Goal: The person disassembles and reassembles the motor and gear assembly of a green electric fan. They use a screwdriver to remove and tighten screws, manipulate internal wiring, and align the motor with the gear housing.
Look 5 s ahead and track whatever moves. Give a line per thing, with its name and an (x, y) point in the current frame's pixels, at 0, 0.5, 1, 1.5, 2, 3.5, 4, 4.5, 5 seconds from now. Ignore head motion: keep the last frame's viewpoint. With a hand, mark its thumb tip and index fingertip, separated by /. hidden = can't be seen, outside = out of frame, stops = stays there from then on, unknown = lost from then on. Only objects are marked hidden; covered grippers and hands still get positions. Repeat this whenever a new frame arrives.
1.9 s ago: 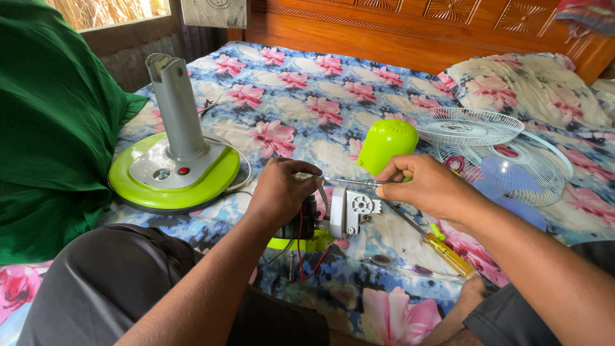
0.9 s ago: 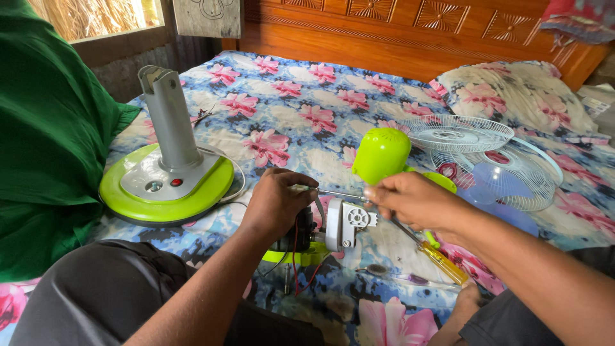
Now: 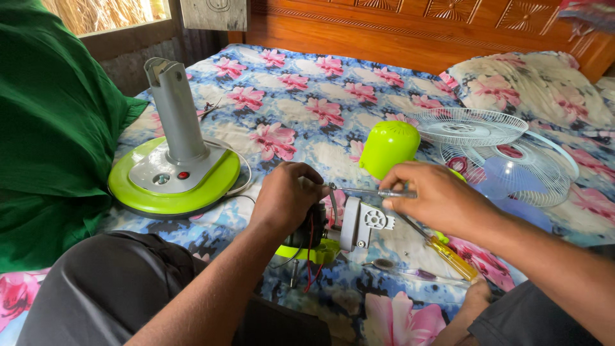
small clear-handled screwdriver: (379, 192) (377, 197) (378, 205) (378, 205) (377, 197) (377, 205) stops
right hand: (383, 202)/(384, 190) (386, 204)/(387, 201) (383, 204)/(386, 210) (386, 211)/(378, 207) (387, 208)/(385, 195) (383, 207)/(382, 212) (386, 206)/(382, 212) (386, 203)/(385, 203) (384, 212)/(385, 206)

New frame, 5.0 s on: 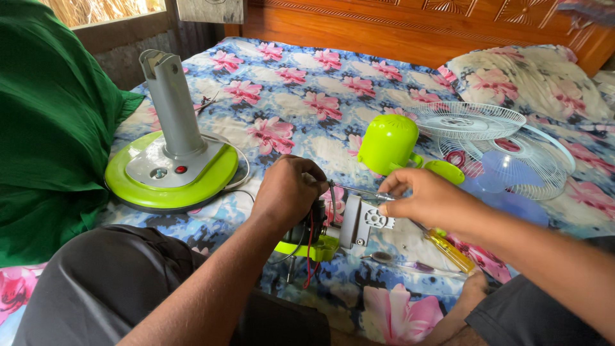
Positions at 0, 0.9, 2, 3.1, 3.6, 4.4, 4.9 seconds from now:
fan motor and gear assembly: (312, 222) (311, 220) (311, 219) (316, 226) (315, 237) (293, 178) (320, 184)
small clear-handled screwdriver: (375, 194) (375, 183) (371, 189) (376, 199) (368, 207) (380, 238) (391, 251)
left hand: (326, 187)/(321, 181) (325, 185)/(320, 180) (325, 184)/(319, 180) (324, 191)/(327, 180) (316, 198)/(324, 186) (286, 152)/(293, 118) (321, 160)/(345, 124)
right hand: (382, 204)/(383, 199) (389, 198)/(392, 185) (380, 197)/(382, 193) (379, 201)/(380, 203) (370, 212)/(375, 214) (383, 231)/(378, 225) (328, 208)/(323, 193)

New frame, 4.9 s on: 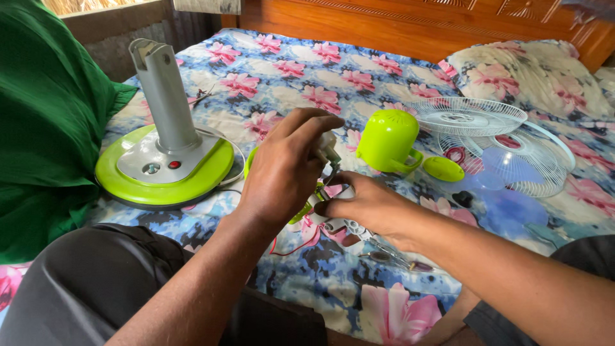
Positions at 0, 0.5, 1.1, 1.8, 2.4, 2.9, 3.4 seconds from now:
fan motor and gear assembly: (312, 183) (319, 154) (395, 74) (319, 131) (319, 135) (321, 143) (313, 146)
left hand: (313, 157)/(337, 121) (261, 122)/(242, 97) (361, 202)/(360, 231) (267, 108)/(324, 113) (265, 117)/(306, 119) (276, 121)/(303, 137) (269, 122)/(305, 129)
right hand: (320, 207)/(315, 191) (343, 186)/(338, 188) (393, 131)/(392, 108) (319, 201)/(334, 153) (319, 203)/(328, 184) (320, 210)/(316, 209) (319, 213)/(314, 211)

